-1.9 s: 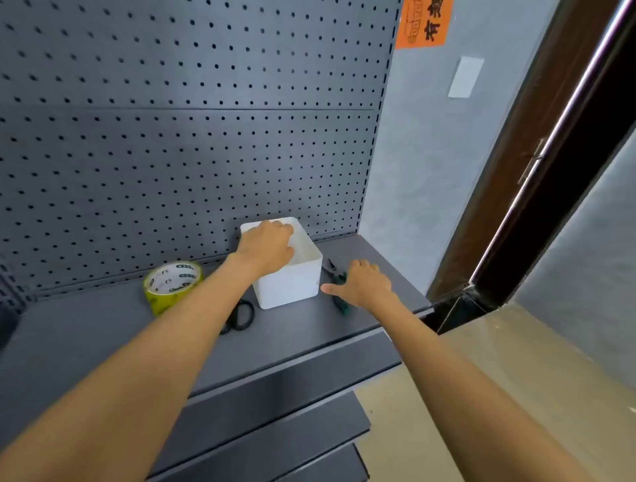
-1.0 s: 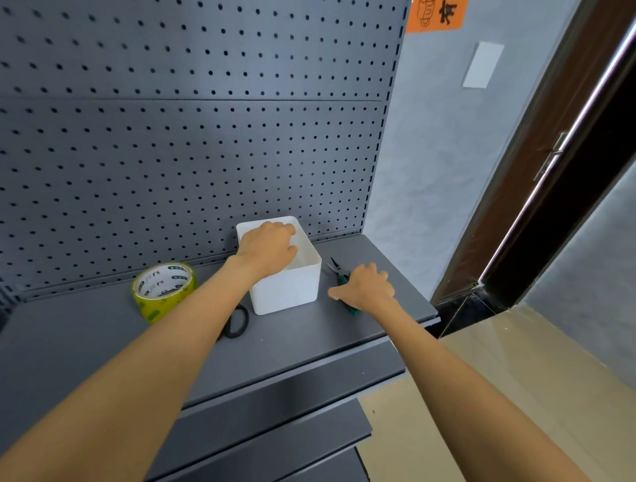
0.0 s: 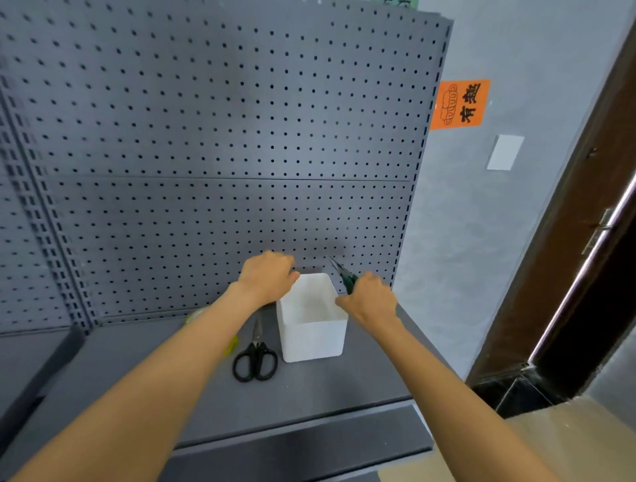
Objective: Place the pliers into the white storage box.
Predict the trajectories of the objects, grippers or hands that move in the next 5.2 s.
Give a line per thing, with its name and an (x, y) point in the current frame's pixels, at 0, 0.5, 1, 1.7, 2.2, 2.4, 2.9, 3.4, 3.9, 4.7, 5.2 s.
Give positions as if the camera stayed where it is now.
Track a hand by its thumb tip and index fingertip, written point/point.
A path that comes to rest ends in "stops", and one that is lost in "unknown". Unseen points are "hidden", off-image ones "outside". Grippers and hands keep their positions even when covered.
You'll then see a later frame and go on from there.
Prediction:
green-handled pliers: (349, 281) (234, 273) outside outside outside outside outside outside outside outside outside
left hand: (294, 265)/(282, 274) (169, 275)/(160, 267) outside outside outside outside outside outside outside outside outside
right hand: (340, 299)/(363, 288) (227, 284)/(254, 264) outside/(36, 309) outside outside outside outside outside outside outside outside

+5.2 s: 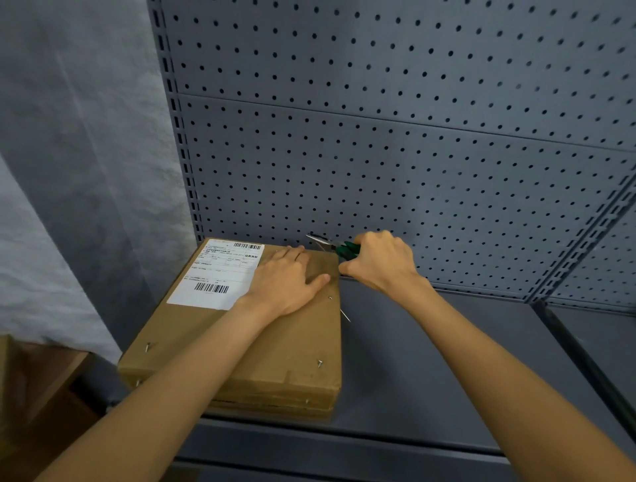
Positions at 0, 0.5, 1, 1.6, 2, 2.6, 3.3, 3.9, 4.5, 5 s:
green-handled pliers: (346, 250) (359, 245) (447, 221) outside outside outside outside outside outside outside
small metal nail: (314, 235) (328, 227) hidden hidden hidden hidden hidden hidden outside outside
left hand: (328, 271)/(311, 246) (323, 263)/(306, 252) (349, 218)/(343, 225) outside/(626, 303) outside outside outside outside outside outside
right hand: (348, 266)/(363, 261) (358, 261)/(379, 259) (444, 235)/(477, 242) outside outside outside outside outside outside outside

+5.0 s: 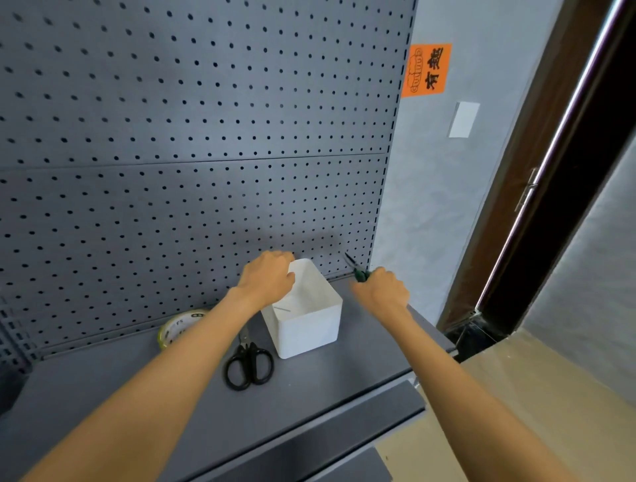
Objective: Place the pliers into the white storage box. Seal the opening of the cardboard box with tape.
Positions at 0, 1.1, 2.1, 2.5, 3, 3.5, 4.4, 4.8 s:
green-handled pliers: (360, 273) (351, 311) (365, 314) (365, 314) (365, 314) hidden hidden hidden
yellow tape roll: (181, 329) (181, 329) (181, 329) (185, 344) (152, 333) outside hidden outside
left hand: (287, 267)/(288, 260) (271, 272)/(270, 260) (151, 293)/(144, 288) (136, 342)/(130, 336) (60, 359)/(54, 342) outside unknown
right hand: (358, 283)/(375, 281) (341, 312)/(366, 309) (233, 271)/(234, 246) (175, 372)/(182, 354) (141, 350)/(145, 339) outside unknown

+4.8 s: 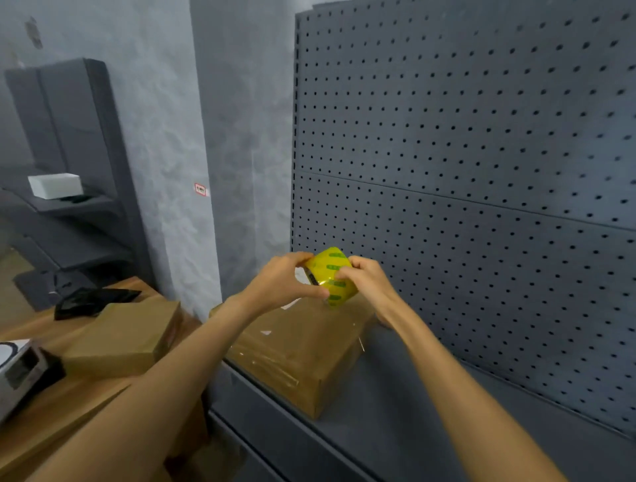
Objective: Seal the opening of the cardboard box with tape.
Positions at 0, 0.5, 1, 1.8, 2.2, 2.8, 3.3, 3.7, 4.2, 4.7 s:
yellow tape roll: (330, 275) (341, 252) (367, 273) (379, 279) stops
left hand: (332, 293)/(318, 257) (337, 259)/(331, 231) (353, 265)/(359, 247) (365, 284)/(372, 248) (361, 281)/(370, 251) (362, 303)/(370, 259) stops
right hand: (336, 275)/(341, 276) (344, 249)/(342, 252) (367, 267)/(362, 266) (380, 281)/(373, 283) (378, 280)/(381, 284) (373, 271)/(373, 278) (373, 275)/(377, 275) (374, 287)/(380, 284) (379, 276)/(382, 278) (391, 276)/(386, 277)

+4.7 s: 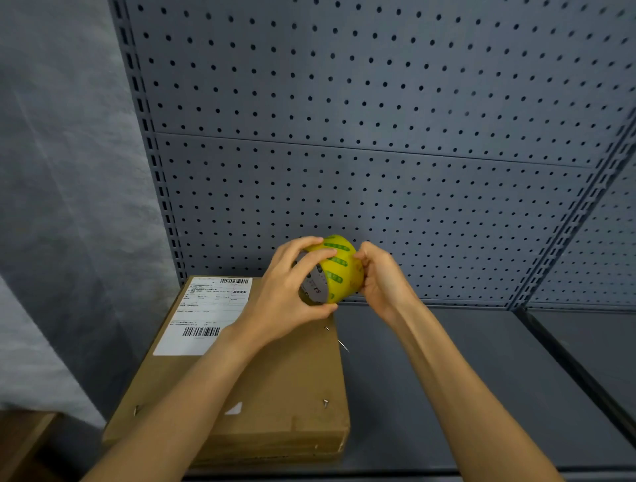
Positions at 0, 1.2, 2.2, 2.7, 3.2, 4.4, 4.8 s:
yellow tape roll: (334, 269) (330, 266) (329, 275) stops
left hand: (336, 303)/(334, 249) (334, 294)/(326, 241) (319, 274)/(317, 265) (316, 274)/(317, 272) (308, 268)/(310, 265) (307, 268)/(309, 266) (302, 268)/(304, 276)
right hand: (352, 257)/(352, 261) (337, 271)/(326, 265) (318, 281)/(327, 289) (317, 285)/(324, 290) stops

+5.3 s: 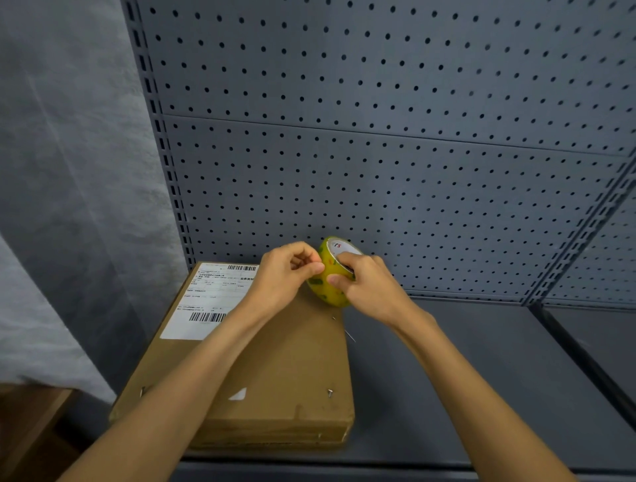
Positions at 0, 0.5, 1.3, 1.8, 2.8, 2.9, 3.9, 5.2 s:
yellow tape roll: (335, 270) (345, 272) (334, 267) (338, 261) (350, 266) (353, 268) (362, 279) (377, 283)
left hand: (323, 264)/(322, 266) (322, 259)/(321, 262) (310, 256)/(313, 263) (324, 257)/(316, 251) (315, 253)/(319, 259) (316, 255)/(320, 261) (330, 257)/(334, 260) (312, 257)/(316, 259)
right hand: (328, 275)/(334, 280) (338, 272)/(342, 270) (324, 266)/(329, 261) (327, 254)/(343, 266) (339, 256)/(359, 262) (340, 257)/(360, 262) (345, 263)/(369, 276) (351, 256)/(387, 260)

